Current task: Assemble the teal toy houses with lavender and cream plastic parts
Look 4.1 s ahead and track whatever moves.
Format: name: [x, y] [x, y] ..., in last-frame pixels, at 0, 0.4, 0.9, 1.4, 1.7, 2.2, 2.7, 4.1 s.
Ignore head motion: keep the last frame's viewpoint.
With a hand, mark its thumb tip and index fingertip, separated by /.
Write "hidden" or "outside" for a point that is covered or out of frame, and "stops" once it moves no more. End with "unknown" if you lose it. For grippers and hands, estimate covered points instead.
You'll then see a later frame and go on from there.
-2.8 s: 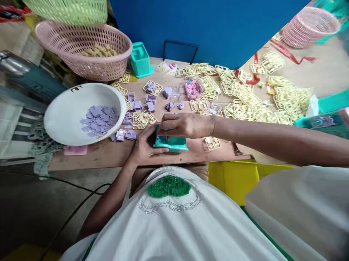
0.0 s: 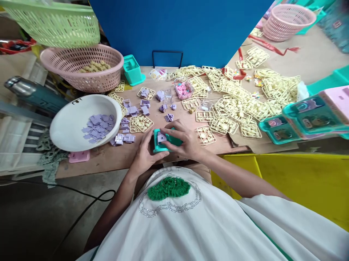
teal toy house: [167, 141] [168, 144] [171, 144] [167, 134] [167, 137] [165, 137] [166, 137] [160, 138]
lavender plastic part: [161, 138] [163, 150] [166, 153] [166, 139] [170, 144] [163, 144] [163, 145] [155, 139]
left hand: [165, 151]/[155, 127] [166, 155]/[155, 135] unknown
right hand: [163, 142]/[157, 130] [167, 158]/[167, 135] [168, 160]/[176, 125] [166, 153]/[170, 126] [169, 153]/[168, 138] [163, 154]/[165, 130] [162, 153]/[163, 130] [156, 139]/[162, 119]

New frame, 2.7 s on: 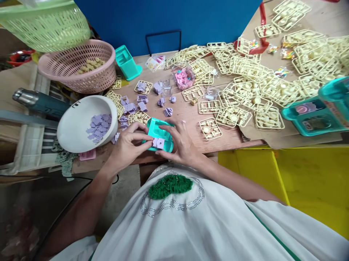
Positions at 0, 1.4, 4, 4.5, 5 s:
lavender plastic part: [158, 144] [152, 137] [148, 121] stops
left hand: [152, 141]/[155, 141] [142, 137]/[142, 129] unknown
right hand: [157, 152]/[158, 128] [150, 138]/[158, 115] [152, 134]/[153, 132] [151, 135]/[148, 132] [153, 119]/[152, 116]

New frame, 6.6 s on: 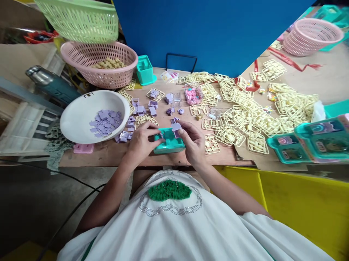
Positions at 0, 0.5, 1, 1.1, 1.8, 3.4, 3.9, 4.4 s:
lavender plastic part: [176, 128] [175, 127] [175, 128] [174, 128] [175, 128] [159, 136] [159, 136] hidden
right hand: [178, 129]/[176, 123] [177, 129]/[175, 122] [178, 128]/[175, 122] [178, 129]/[174, 123] [178, 128]/[175, 122] [161, 138]/[152, 136] [162, 138]/[157, 136] [158, 137]/[157, 138]

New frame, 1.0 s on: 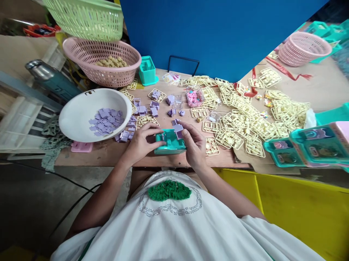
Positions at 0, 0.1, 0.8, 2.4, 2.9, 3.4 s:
lavender plastic part: [178, 129] [177, 129] [178, 129] [161, 136] [161, 136] hidden
right hand: [182, 129]/[177, 123] [181, 130]/[177, 123] [182, 129]/[178, 123] [163, 139]/[154, 136] [164, 139]/[159, 136] [160, 137]/[159, 138]

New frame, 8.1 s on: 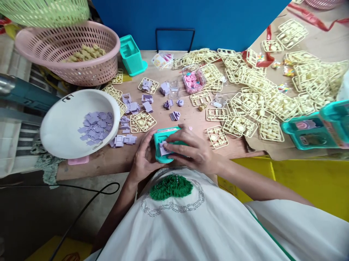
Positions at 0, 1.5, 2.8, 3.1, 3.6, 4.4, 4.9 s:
lavender plastic part: [164, 148] [164, 147] [165, 145] [164, 145] [164, 143] [165, 140] [165, 138]
right hand: [170, 158]/[162, 148] [168, 159]/[159, 137] [172, 156]/[164, 144] [171, 154]/[163, 145] [170, 148]/[160, 147] [168, 141]/[159, 140] [171, 140]/[159, 133]

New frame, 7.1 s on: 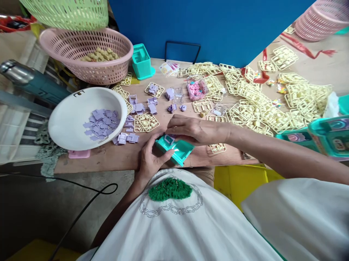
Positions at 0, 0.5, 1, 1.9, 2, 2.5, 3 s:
teal toy house: [175, 149] [174, 150] [175, 149] [174, 147] [176, 147] [177, 147] [179, 155]
lavender plastic part: [169, 139] [168, 139] [169, 139] [170, 138] [170, 138] [171, 142] [172, 156]
left hand: [173, 149]/[164, 134] [172, 149]/[164, 135] [172, 149]/[164, 134] [175, 152]/[162, 136] [177, 154]/[162, 135] [180, 157]/[163, 132] [172, 158]/[163, 141]
right hand: [174, 140]/[163, 138] [171, 141]/[165, 140] [171, 143]/[168, 142] [172, 145]/[169, 129] [172, 149]/[169, 133] [172, 150]/[166, 136] [174, 164]/[176, 138]

